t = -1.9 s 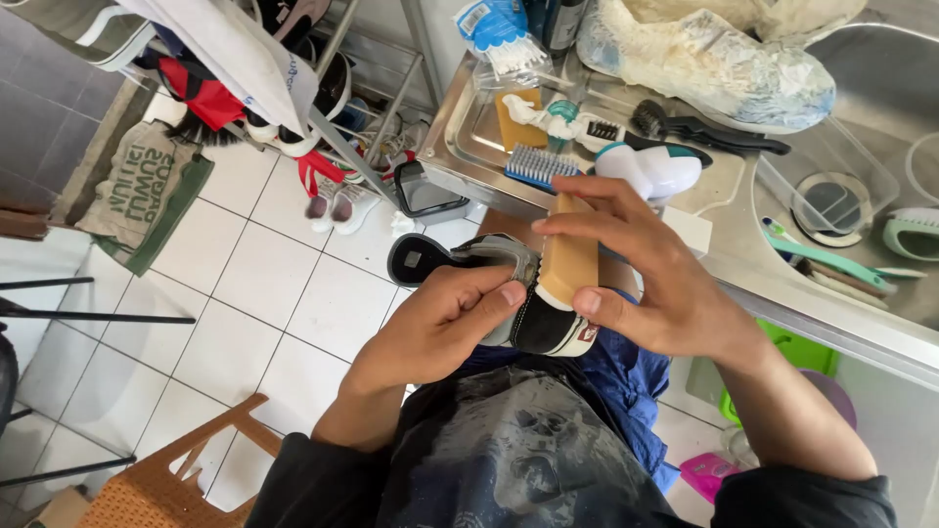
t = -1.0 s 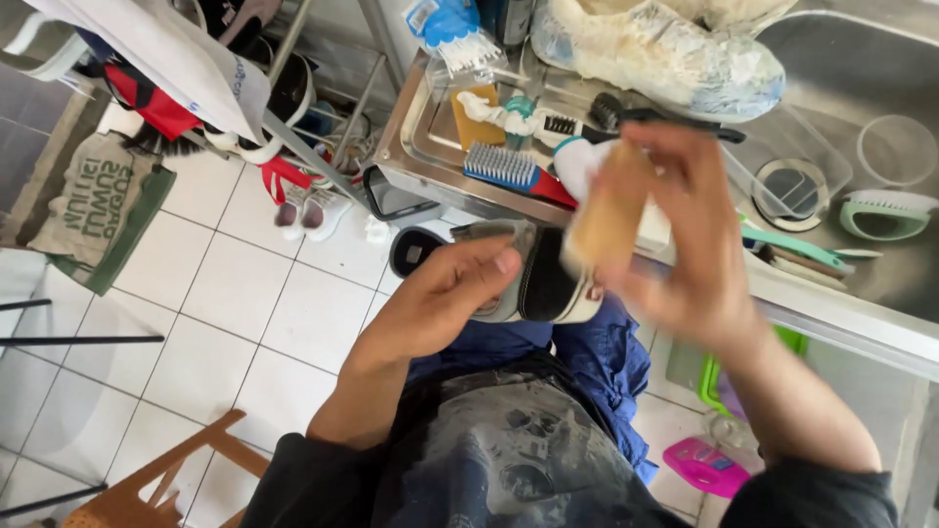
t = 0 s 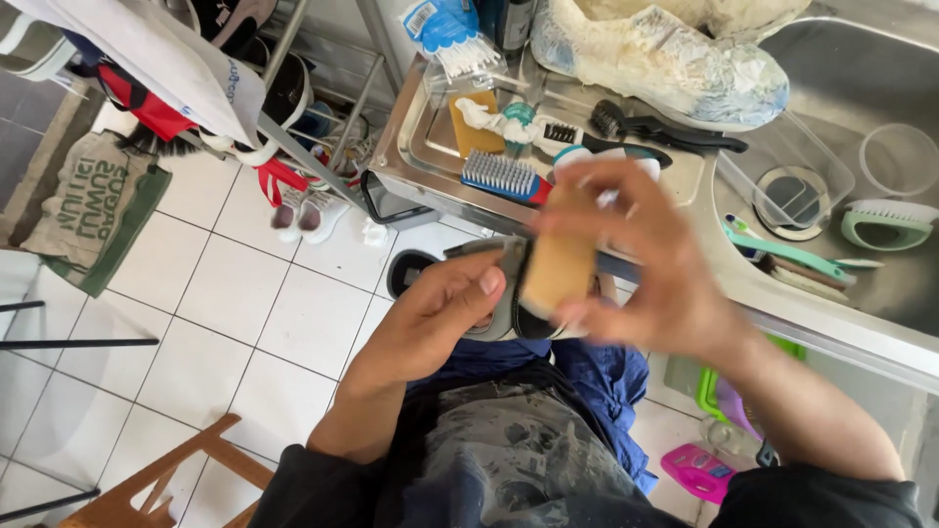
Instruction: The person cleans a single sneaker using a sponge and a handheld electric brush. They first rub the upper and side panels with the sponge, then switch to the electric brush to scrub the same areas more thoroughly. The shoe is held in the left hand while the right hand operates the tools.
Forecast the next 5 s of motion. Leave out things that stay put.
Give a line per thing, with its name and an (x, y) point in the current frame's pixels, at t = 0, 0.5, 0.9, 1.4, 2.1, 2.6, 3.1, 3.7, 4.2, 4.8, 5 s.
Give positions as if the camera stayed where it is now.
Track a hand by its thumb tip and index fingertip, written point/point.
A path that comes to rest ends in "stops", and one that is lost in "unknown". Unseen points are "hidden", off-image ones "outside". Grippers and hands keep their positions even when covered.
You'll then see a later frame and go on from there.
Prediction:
black and grey sneaker: (506, 289) (500, 289) (513, 314) (490, 277) (494, 286) (486, 297) (497, 323) (494, 314) (489, 277) (498, 312) (489, 281)
tan wooden block brush: (560, 257) (587, 311) (560, 269) (520, 413) (523, 428) (536, 345) (571, 260) (566, 303) (507, 388) (554, 332) (502, 383)
left hand: (499, 275)/(541, 294) (468, 280)/(533, 282) (497, 309)/(471, 343) (458, 272)/(514, 295) (463, 276)/(447, 320) (468, 303)/(496, 350) (455, 332)/(511, 341) (481, 310)/(466, 348) (426, 256)/(489, 243) (448, 296)/(520, 285) (403, 247)/(501, 258)
right hand: (556, 312)/(540, 226) (573, 405)/(648, 231) (560, 300)/(532, 238) (500, 474)/(489, 413) (501, 490)/(492, 433) (496, 408)/(512, 346) (611, 264)/(550, 233) (526, 398)/(532, 285) (512, 409)/(484, 414) (507, 385)/(519, 348) (502, 399)/(483, 405)

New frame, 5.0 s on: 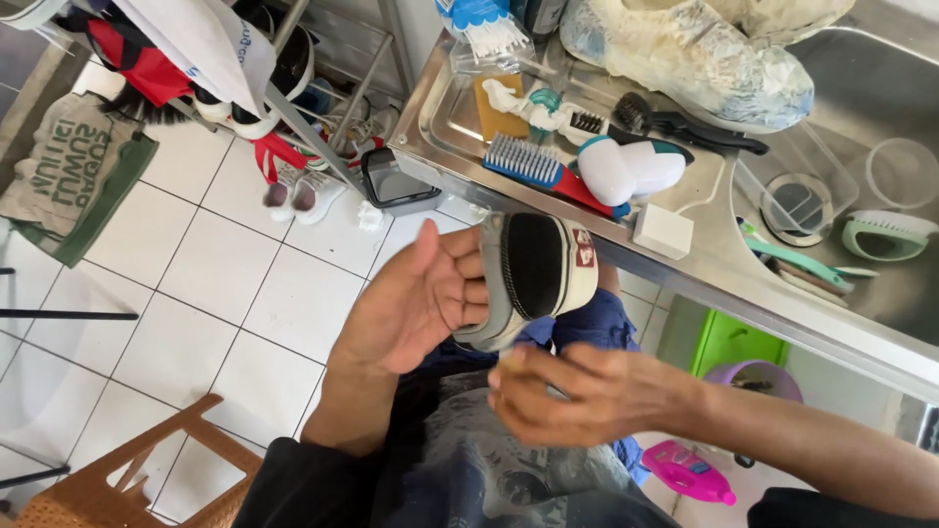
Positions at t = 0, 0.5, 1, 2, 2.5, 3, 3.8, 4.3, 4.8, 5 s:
black and grey sneaker: (516, 270) (517, 296) (527, 287) (507, 301) (516, 284) (526, 301) (464, 264) (417, 264) (440, 292) (472, 286)
tan wooden block brush: (521, 374) (590, 280) (636, 376) (580, 308) (525, 401) (582, 247) (515, 408) (449, 146) (420, 146) (430, 139)
left hand: (434, 230)/(527, 247) (480, 290)/(570, 308) (455, 279)/(540, 275) (494, 313)/(509, 367) (444, 247)/(528, 264) (483, 304)/(563, 304) (375, 225)/(467, 233) (411, 296)/(416, 309) (435, 318)/(473, 297) (456, 308)/(502, 273)
right hand: (520, 390)/(502, 395) (564, 377)/(552, 273) (644, 479)/(601, 353) (534, 395)/(550, 297) (522, 421)/(500, 420) (594, 256)/(560, 219) (518, 474)/(497, 438) (426, 186)/(443, 128) (385, 202)/(406, 122) (420, 165)/(430, 104)

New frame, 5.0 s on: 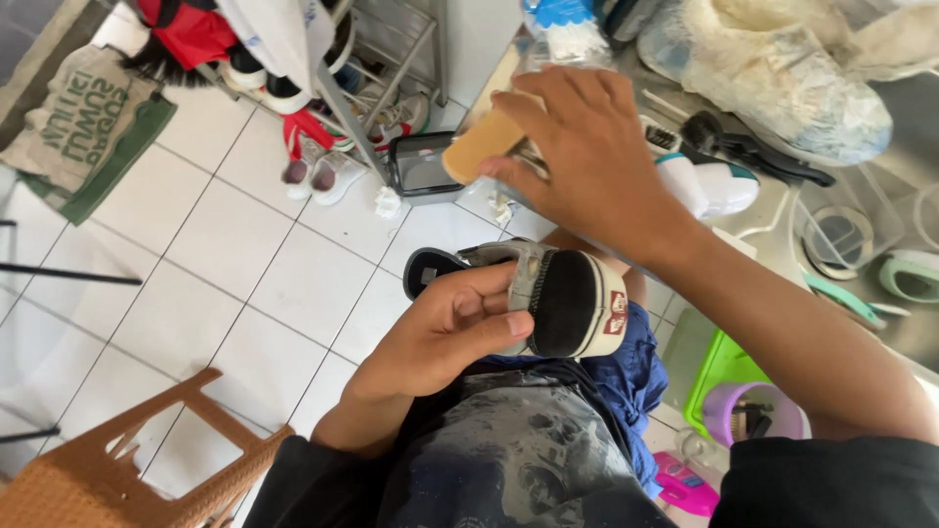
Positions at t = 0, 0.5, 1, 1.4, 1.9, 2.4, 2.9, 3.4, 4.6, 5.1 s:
black and grey sneaker: (543, 298) (588, 305) (595, 308) (605, 302) (621, 318) (619, 289) (608, 284) (602, 281) (615, 290) (617, 297)
white and teal electric brush: (707, 188) (706, 191) (691, 182) (934, 194) (823, 263) (786, 315) (680, 360) (693, 342) (718, 355) (719, 341)
left hand: (529, 320)/(572, 287) (569, 304)/(599, 290) (579, 310)/(610, 288) (591, 310)/(624, 281) (604, 328)/(632, 303) (603, 309)/(635, 285) (592, 311)/(609, 313) (577, 297)/(590, 304) (604, 321)/(618, 328) (600, 317)/(586, 362)
right hand: (484, 165)/(500, 103) (689, 181)/(686, 175) (694, 220)/(701, 161) outside/(871, 167) (849, 280)/(791, 221) (775, 353)/(799, 281) (642, 377)/(686, 332) (649, 368)/(695, 322) (669, 375)/(727, 330) (672, 369)/(729, 315)

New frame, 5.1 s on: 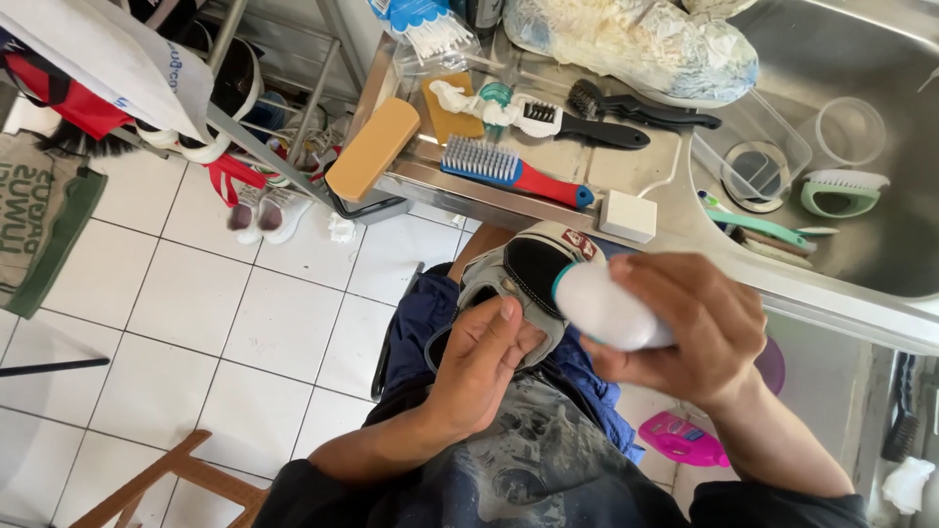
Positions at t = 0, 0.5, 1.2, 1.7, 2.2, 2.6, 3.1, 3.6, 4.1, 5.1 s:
black and grey sneaker: (525, 282) (527, 282) (526, 277) (521, 275) (550, 320) (548, 325) (549, 340) (550, 321) (557, 305) (549, 305)
white and teal electric brush: (613, 307) (615, 329) (601, 335) (600, 325) (640, 378) (661, 338) (641, 319) (628, 393) (653, 370) (619, 387)
left hand: (511, 305)/(509, 352) (512, 307)/(540, 334) (499, 300)/(502, 340) (484, 293)/(518, 303) (549, 330)/(509, 367) (553, 336)/(514, 375) (565, 355)/(514, 388) (560, 333)/(515, 368) (555, 324)/(581, 343) (522, 315)/(568, 290)
right hand: (583, 342)/(624, 278) (590, 368)/(617, 297) (585, 368)/(603, 304) (576, 356)/(608, 301) (634, 408)/(631, 334) (634, 369)/(660, 296) (638, 346)/(639, 281) (625, 444)/(628, 395) (635, 412)/(643, 378) (610, 417)/(617, 398)

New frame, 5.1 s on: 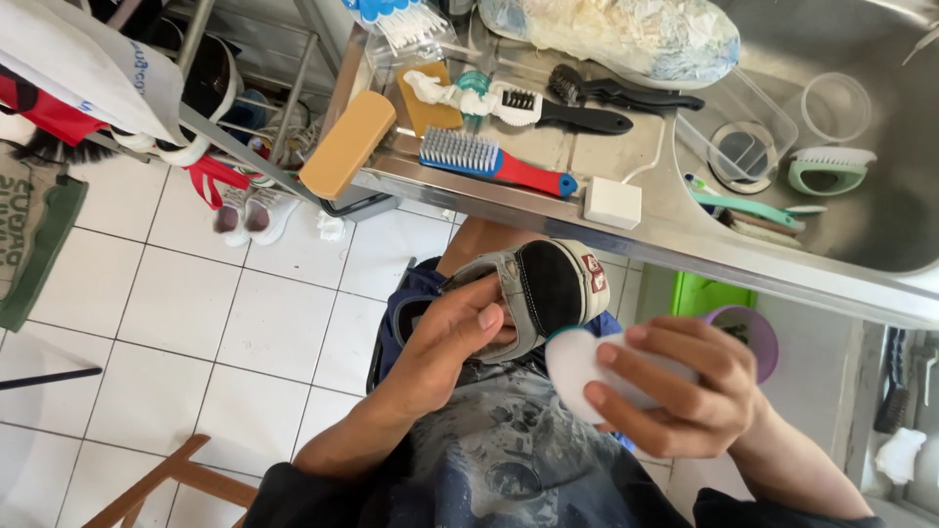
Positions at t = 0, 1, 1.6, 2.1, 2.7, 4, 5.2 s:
black and grey sneaker: (528, 296) (531, 350) (532, 357) (533, 354) (536, 355) (540, 342) (542, 336)
white and teal electric brush: (602, 375) (610, 304) (601, 331) (609, 334) (606, 325) (624, 352) (635, 415)
left hand: (500, 308)/(548, 279) (529, 371)/(475, 381) (534, 388)/(504, 402) (536, 389)/(518, 404) (542, 388)/(518, 404) (559, 392)/(535, 409) (557, 385)/(528, 405)
right hand: (595, 406)/(600, 387) (618, 324)/(610, 262) (614, 345)/(595, 284) (619, 353)/(602, 292) (616, 343)/(599, 286) (633, 373)/(619, 308) (663, 451)/(645, 383)

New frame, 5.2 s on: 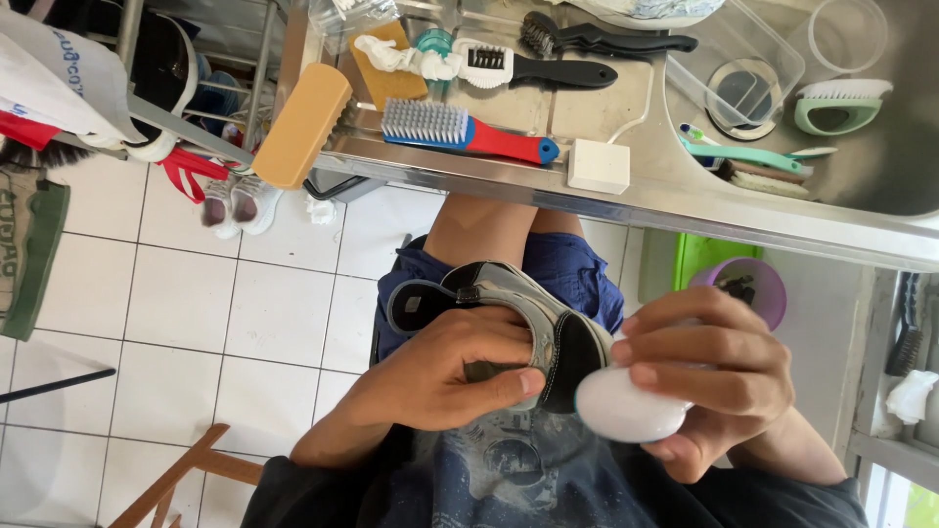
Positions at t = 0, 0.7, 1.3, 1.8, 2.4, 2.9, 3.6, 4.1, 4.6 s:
black and grey sneaker: (528, 326) (531, 329) (535, 311) (533, 299) (527, 327) stops
white and teal electric brush: (631, 403) (629, 335) (623, 400) (620, 375) (602, 267) (611, 280) (610, 288) (611, 285) (618, 281)
left hand: (545, 378)/(518, 398) (552, 381)/(521, 399) (555, 348)/(518, 377) (542, 322)/(500, 355) (557, 371)/(507, 381) stops
right hand: (661, 441)/(641, 369) (634, 377)/(629, 301) (630, 450)/(621, 405) (608, 423)/(623, 382) (614, 263)/(593, 220) (620, 296)/(616, 229) (612, 309)/(614, 232) (612, 303)/(611, 228) (618, 311)/(619, 233)

